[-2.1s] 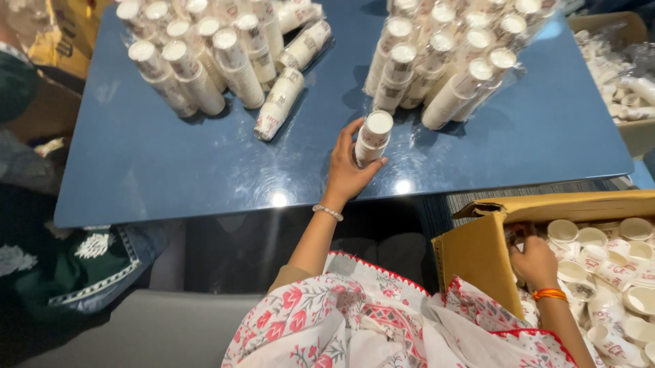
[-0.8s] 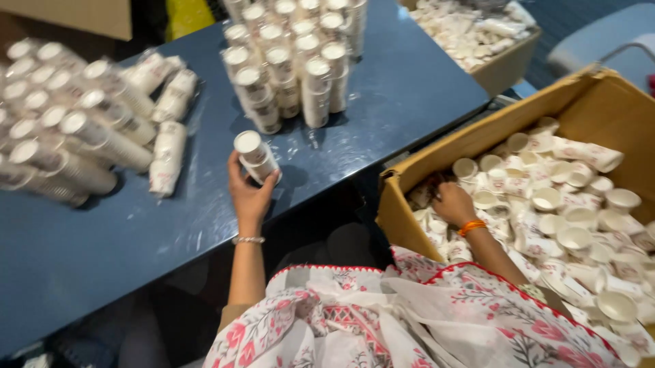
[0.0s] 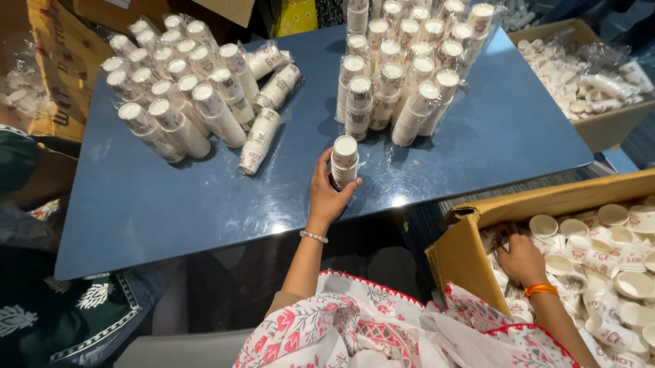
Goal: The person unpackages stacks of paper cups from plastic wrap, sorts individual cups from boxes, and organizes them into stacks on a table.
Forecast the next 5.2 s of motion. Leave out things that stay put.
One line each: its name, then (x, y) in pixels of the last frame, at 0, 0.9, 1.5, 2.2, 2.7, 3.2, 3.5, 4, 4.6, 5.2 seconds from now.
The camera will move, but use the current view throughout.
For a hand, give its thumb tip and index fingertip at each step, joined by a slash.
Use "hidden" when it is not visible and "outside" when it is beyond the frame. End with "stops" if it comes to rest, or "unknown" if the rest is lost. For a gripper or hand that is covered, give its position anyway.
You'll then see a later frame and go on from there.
single paper cup: hidden hidden (364, 129) (341, 152) (341, 152) (341, 152) hidden hidden hidden hidden
plastic-wrapped cup stack: hidden hidden hidden hidden hidden hidden hidden hidden (531, 248) (563, 241)
left hand: (361, 180)/(334, 147) (360, 179)/(339, 151) (355, 170)/(337, 148) (354, 187)/(328, 160) (366, 272)/(372, 265) (386, 344)/(400, 317) (383, 348)/(407, 325) (562, 246)/(569, 234) (519, 227)/(546, 213) (556, 247)/(555, 206)
right hand: (498, 246)/(511, 243) (541, 272)/(538, 246) (365, 133)/(380, 120) (351, 134)/(364, 126) (430, 57)/(436, 56) (503, 230)/(503, 216) (595, 265)/(596, 248) (493, 261)/(488, 248) (536, 259)/(552, 246) (585, 264)/(580, 230)

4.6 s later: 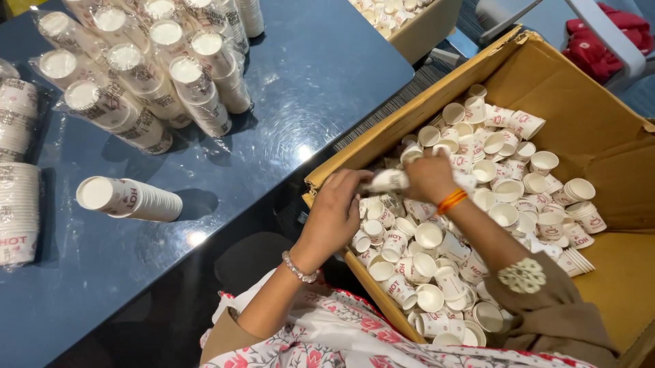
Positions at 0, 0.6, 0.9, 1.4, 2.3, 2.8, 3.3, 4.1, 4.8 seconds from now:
plastic-wrapped cup stack: (399, 181) (403, 185) (376, 149) (280, 59) (265, 38) (254, 33) (256, 21) stops
cluster of wrapped cup stacks: (154, 66) (154, 66) (154, 66) (154, 66) outside outside stops
left hand: (355, 198)/(369, 175) (388, 207)/(374, 164) (361, 193)/(335, 156) (255, 140)/(157, 136) (220, 64)/(113, 72) (218, 60)/(133, 66) (231, 88)/(174, 81) (147, 206)/(144, 201) (180, 205)/(138, 188)
right hand: (403, 194)/(412, 174) (423, 204)/(412, 169) (385, 166)/(376, 105) (266, 94)/(272, 55) (235, 75)/(273, 9) (223, 67)/(266, 12) (236, 69)/(265, 29) (192, 156)/(186, 145) (167, 172)/(158, 175)

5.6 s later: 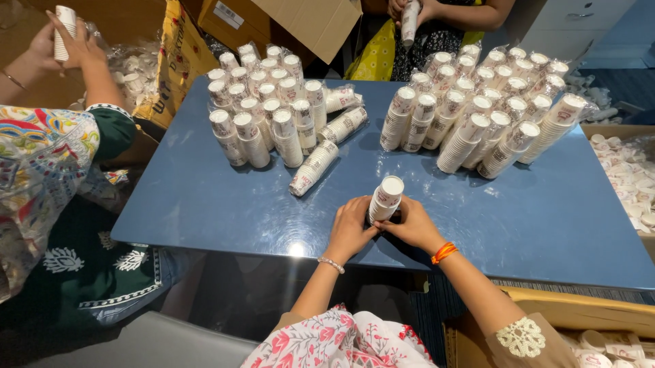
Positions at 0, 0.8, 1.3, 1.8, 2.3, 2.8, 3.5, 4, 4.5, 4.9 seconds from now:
tall stack of paper cups: (385, 200) (382, 202) (385, 195) (379, 194) (378, 199) (381, 199) (462, 194) stops
left hand: (380, 226)/(374, 199) (378, 225)/(370, 197) (378, 218)/(373, 189) (376, 224)/(369, 193) (377, 229)/(368, 202) (375, 228)/(367, 196) (438, 235)/(422, 204) (556, 318)/(580, 306) (557, 329)/(571, 304) (570, 305)/(571, 268)
right hand: (376, 225)/(381, 203) (375, 225)/(378, 206) (378, 218)/(380, 204) (374, 219)/(381, 201) (373, 226)/(380, 198) (374, 228)/(380, 198) (466, 245)/(478, 218) (584, 337)/(595, 333) (568, 347)/(593, 342) (612, 339)/(609, 307)

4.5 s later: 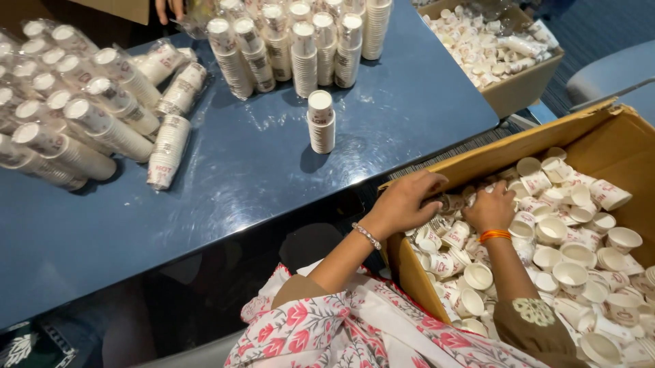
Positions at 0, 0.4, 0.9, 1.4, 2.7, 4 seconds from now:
short stack of paper cups: hidden (475, 174) (239, 173) (258, 172) (271, 172) (269, 162)
single paper cup: hidden (494, 186) (278, 147) (271, 167) (267, 146) (266, 152)
left hand: (439, 205)/(442, 180) (439, 182)/(434, 150) (262, 170)/(235, 154) (271, 178)/(255, 159) (284, 180)/(267, 163) (331, 177)/(315, 161)
right hand: (464, 210)/(479, 197) (481, 191)/(474, 167) (274, 165)/(279, 130) (271, 182)/(261, 152) (256, 163)/(264, 146) (465, 238)/(479, 213)

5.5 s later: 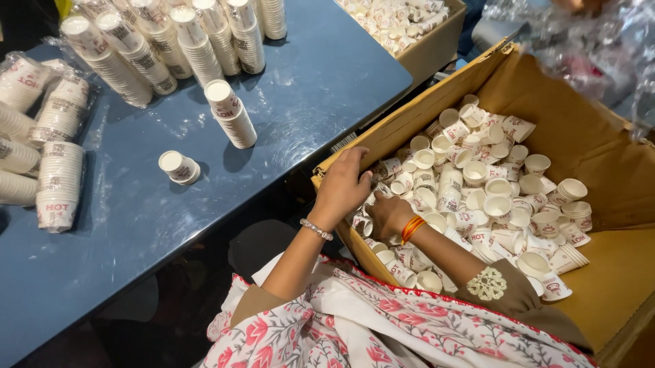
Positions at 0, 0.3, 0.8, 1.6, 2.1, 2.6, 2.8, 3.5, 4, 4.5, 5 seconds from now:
tall stack of paper cups: (230, 113) (230, 113) (230, 113) (230, 113) (230, 113) (230, 113) (230, 113) (230, 113) (230, 113) (230, 113) (240, 159)
short stack of paper cups: (179, 168) (179, 168) (179, 168) (179, 168) (179, 168) (174, 183) (183, 184) (169, 183) (170, 180) (174, 180) (178, 179)
single paper cup: hidden hidden (339, 146) (88, 157) (135, 185) (168, 180) (178, 182) hidden hidden hidden hidden
single paper cup: hidden hidden (387, 165) (128, 141) (172, 151) (182, 146) (188, 154) (160, 179) (169, 174) (173, 173) (177, 173)
single paper cup: hidden hidden hidden (92, 171) (42, 153) stops
left hand: (369, 174)/(364, 152) (371, 171)/(364, 149) (334, 146)/(353, 138) (79, 160)/(93, 147) (148, 178)/(123, 175) (175, 177)/(157, 173) (192, 179)/(171, 172) (184, 184)/(127, 171) (183, 178)/(153, 173) (191, 183)/(166, 173) (194, 182)/(157, 170)
right hand: (382, 236)/(371, 213) (397, 215)/(395, 204) (364, 180)/(348, 161) (136, 149)/(120, 121) (147, 143)/(136, 124) (164, 150)/(162, 143) (177, 157)/(171, 154) (151, 192)/(147, 173) (210, 172)/(192, 158) (166, 187)/(131, 175) (242, 149)/(216, 99)

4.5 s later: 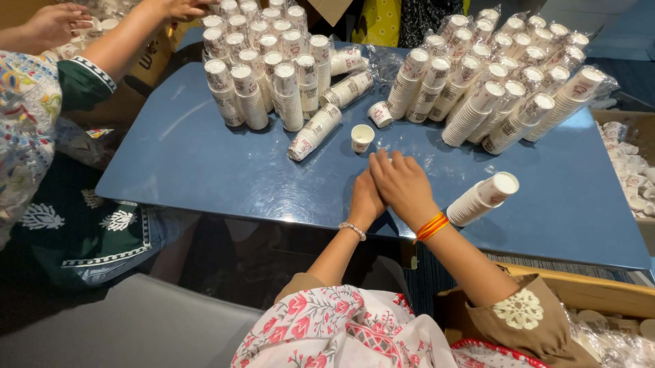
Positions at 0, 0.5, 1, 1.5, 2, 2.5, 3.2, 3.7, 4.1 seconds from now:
tall stack of paper cups: (481, 199) (464, 200) (446, 178) (457, 163) stops
short stack of paper cups: (385, 173) (388, 174) (394, 177) (394, 177) (403, 160) (401, 168) (386, 177) (384, 172) (381, 165)
single paper cup: (380, 114) (380, 114) (380, 114) (377, 113) (402, 136) (402, 157) hidden hidden hidden
single paper cup: (361, 138) (361, 138) (368, 128) (331, 85) (371, 119) hidden hidden hidden hidden
clear plastic sleeve: (384, 65) (384, 65) (384, 65) (384, 65) (384, 65) (384, 65) (384, 65) (380, 65) (371, 49)
left hand: (394, 184)/(385, 165) (403, 187)/(387, 160) (371, 150)/(372, 139) (358, 126)/(355, 134) (414, 174)/(401, 149) (410, 187)/(396, 158) (374, 118)/(381, 102) (372, 87)/(375, 75) (324, 94)/(323, 88)
right hand: (387, 176)/(379, 154) (469, 194)/(485, 149) (431, 153)/(447, 124) (378, 133)/(375, 120) (411, 131)/(405, 133) (413, 145)/(406, 157) (403, 147)/(391, 157) (372, 177)/(372, 146) (362, 161)/(366, 133)

